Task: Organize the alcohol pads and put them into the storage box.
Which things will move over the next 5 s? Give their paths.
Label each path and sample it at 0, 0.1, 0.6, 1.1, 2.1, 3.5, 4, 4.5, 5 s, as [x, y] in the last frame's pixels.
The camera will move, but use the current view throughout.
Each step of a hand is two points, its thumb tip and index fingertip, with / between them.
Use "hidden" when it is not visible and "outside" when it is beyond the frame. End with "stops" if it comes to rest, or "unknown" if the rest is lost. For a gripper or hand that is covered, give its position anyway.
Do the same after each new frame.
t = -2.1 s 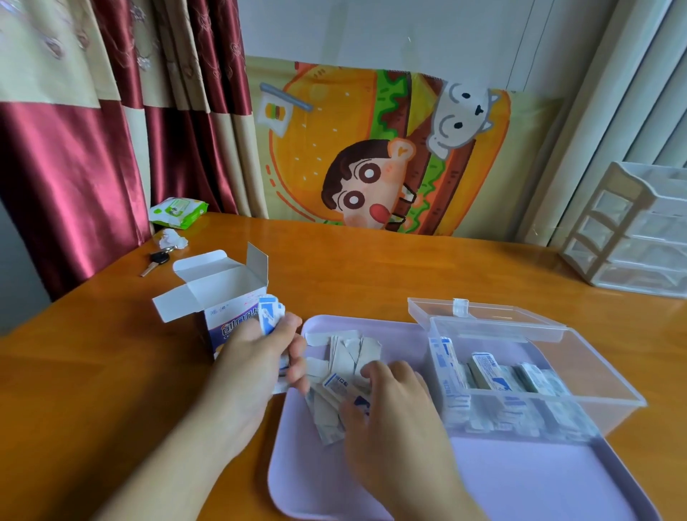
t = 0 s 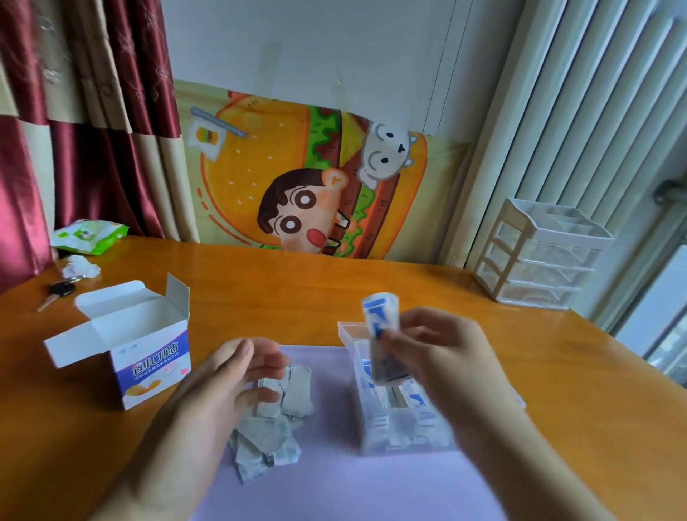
stack of blue-and-white packets: [384, 338] [408, 350] [378, 381] [373, 382] [372, 388] stops
small bunch of blue-printed packets: hidden hidden hidden hidden hidden [255, 376] [267, 406] [321, 463] [309, 486]
left hand: [262, 343]/[281, 352] [253, 347]/[267, 354] [260, 376]/[275, 367] [254, 378]/[267, 366] [204, 377]/[226, 370] [226, 364]/[241, 370] [256, 390]/[268, 404] [247, 380]/[255, 406] [248, 417]/[246, 410]
right hand: [382, 335]/[384, 342] [407, 342]/[407, 341] [386, 365]/[390, 381] [390, 374]/[386, 388] [231, 433]/[248, 396] [276, 388]/[269, 388] [282, 407]/[273, 420] [329, 446]/[346, 463] [296, 462]/[311, 449]

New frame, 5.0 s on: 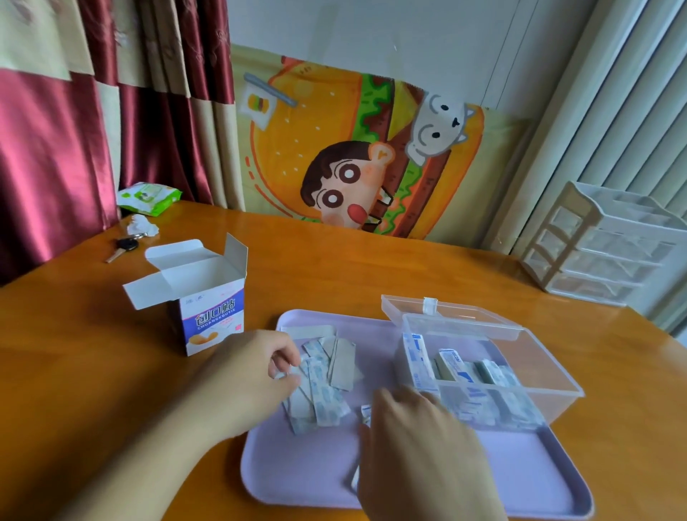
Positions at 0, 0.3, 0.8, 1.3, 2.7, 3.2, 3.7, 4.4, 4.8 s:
small bunch of blue-printed packets: [363, 443] hidden hidden hidden hidden hidden hidden hidden [363, 473]
stack of pale white packets: [318, 389] [303, 378] [302, 385] [298, 321] [302, 344] [326, 348] [273, 339] [251, 327] [272, 330]
left hand: [300, 375]/[298, 367] [307, 398]/[306, 359] [290, 361]/[285, 354] [304, 325]/[305, 317] [291, 324]/[313, 341] unknown
right hand: [350, 419]/[366, 409] [292, 417]/[319, 418] [344, 423]/[330, 409] [312, 345]/[313, 341] [329, 358]/[326, 355] [314, 366]/[317, 337] [334, 354]/[323, 330] [315, 385]/[320, 400] [335, 341]/[329, 369]

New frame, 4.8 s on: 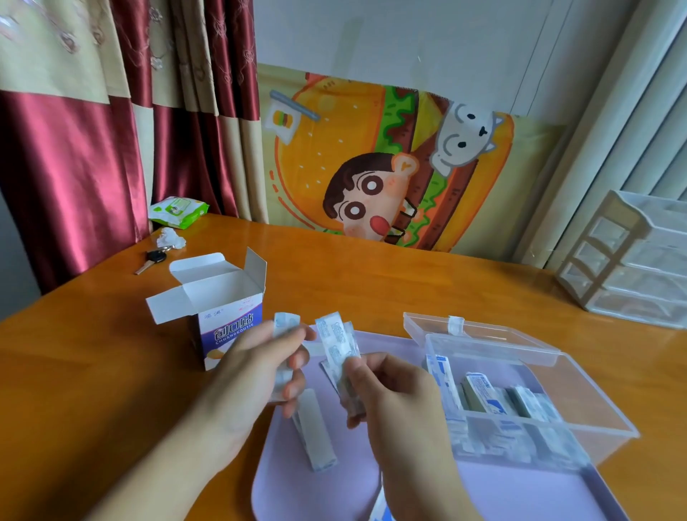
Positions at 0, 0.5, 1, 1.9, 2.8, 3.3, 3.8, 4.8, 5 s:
stack of pale white packets: [284, 352] [298, 355] [304, 368] [283, 363] [267, 350] [265, 362] [279, 368] [279, 341] [279, 340]
single blue-and-white packet: hidden hidden hidden hidden hidden hidden hidden [340, 387] [326, 382]
left hand: [307, 325]/[318, 338] [306, 337]/[325, 340] [314, 337]/[335, 358] [306, 311]/[315, 342] [277, 323]/[290, 334] [287, 320]/[298, 343] [298, 346]/[310, 366] [289, 339]/[301, 356] [290, 340]/[300, 356]
right hand: [353, 363]/[346, 393] [347, 357]/[349, 394] [324, 363]/[328, 375] [355, 363]/[349, 380] [310, 440]/[285, 391] [312, 416]/[319, 357] [314, 400]/[330, 341] [318, 400]/[338, 389] [349, 413]/[342, 404]

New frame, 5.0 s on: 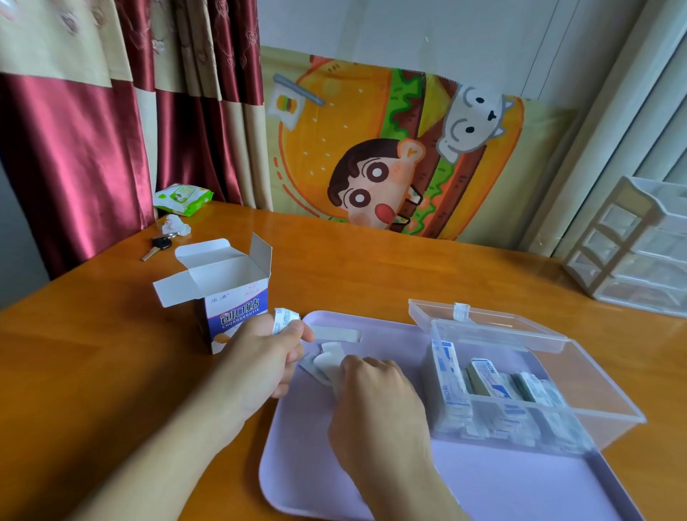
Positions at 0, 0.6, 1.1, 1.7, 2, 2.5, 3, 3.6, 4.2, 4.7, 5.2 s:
stack of pale white packets: [284, 324] [286, 324] [287, 325] [300, 336] [283, 328] [250, 297] [279, 318] [307, 358] [305, 365] [279, 324] [293, 351]
single blue-and-white packet: [332, 365] [334, 368] [336, 372] [334, 344] [320, 331] [299, 431] stops
single blue-and-white packet: hidden hidden hidden hidden [322, 355] [312, 468] stops
single blue-and-white packet: hidden hidden hidden hidden hidden [341, 372] [338, 378] [336, 385] [327, 393] [303, 366] [312, 398]
left hand: [296, 324]/[306, 340] [296, 326]/[307, 341] [297, 329]/[308, 342] [348, 328]/[325, 359] [325, 327]/[320, 338] [270, 281]/[287, 312] [300, 322]/[310, 339] [331, 364]/[322, 359] [333, 384]/[325, 366] [315, 311]/[315, 333] [339, 380]/[324, 384]
right hand: [355, 396]/[348, 386] [363, 394]/[349, 383] [332, 387]/[349, 372] [347, 358]/[346, 359] [330, 339]/[344, 335] [350, 371]/[354, 372] [370, 397]/[358, 392] [348, 397]/[353, 352] [343, 395]/[355, 388] [343, 358]/[333, 361] [392, 376]/[354, 343]

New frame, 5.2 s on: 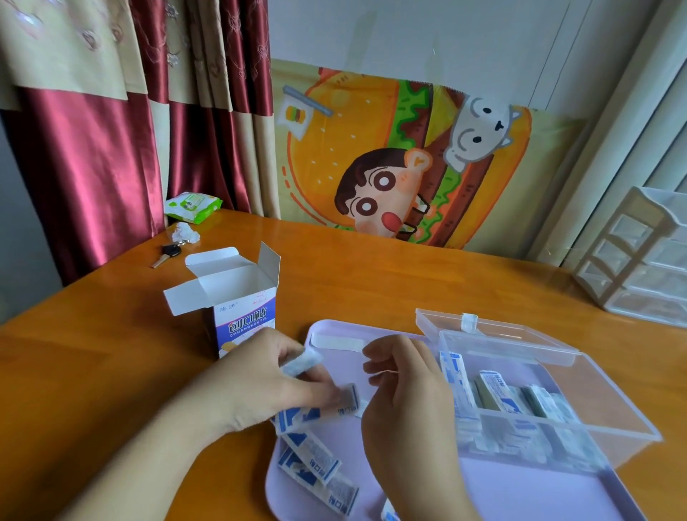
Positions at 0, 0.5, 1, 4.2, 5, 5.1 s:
stack of pale white packets: [301, 362] [287, 354] [288, 365] hidden [484, 378] [483, 380]
single blue-and-white packet: [319, 409] [319, 445] stops
single pale white packet: [329, 392] [331, 393] [347, 338] hidden hidden hidden
left hand: [346, 392]/[331, 396] [314, 367]/[299, 365] [330, 322]/[322, 360] unknown
right hand: [399, 389]/[362, 354] [364, 410]/[346, 391] [368, 368]/[365, 377] unknown

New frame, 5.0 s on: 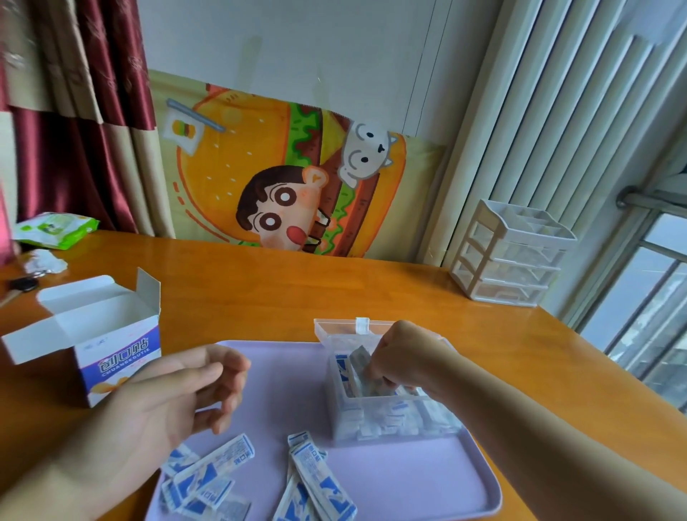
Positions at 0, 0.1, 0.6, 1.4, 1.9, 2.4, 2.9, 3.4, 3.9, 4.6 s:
small bunch of blue-printed packets: [318, 479] [318, 479] [318, 479] [318, 479] [318, 479] [307, 477] [279, 416] [226, 379] [235, 384] [220, 398]
stack of pale white packets: [363, 373] [362, 375] [362, 378] [361, 387] stops
left hand: [214, 400]/[244, 375] [213, 401]/[244, 376] [218, 402]/[249, 378] [228, 398]/[245, 381] [226, 389]/[233, 386] [245, 406]/[248, 408] [243, 361]/[253, 396] [233, 362]/[229, 378] [249, 387]/[245, 397] [234, 395]/[222, 396]
right hand: [379, 371]/[382, 365] [377, 372]/[379, 368] [377, 373]/[376, 368] [389, 374]/[399, 375] [362, 370]/[352, 384] [309, 509]/[323, 469] [286, 436]/[309, 469] [245, 383]/[240, 411] [227, 406]/[235, 426] [244, 401]/[241, 425]

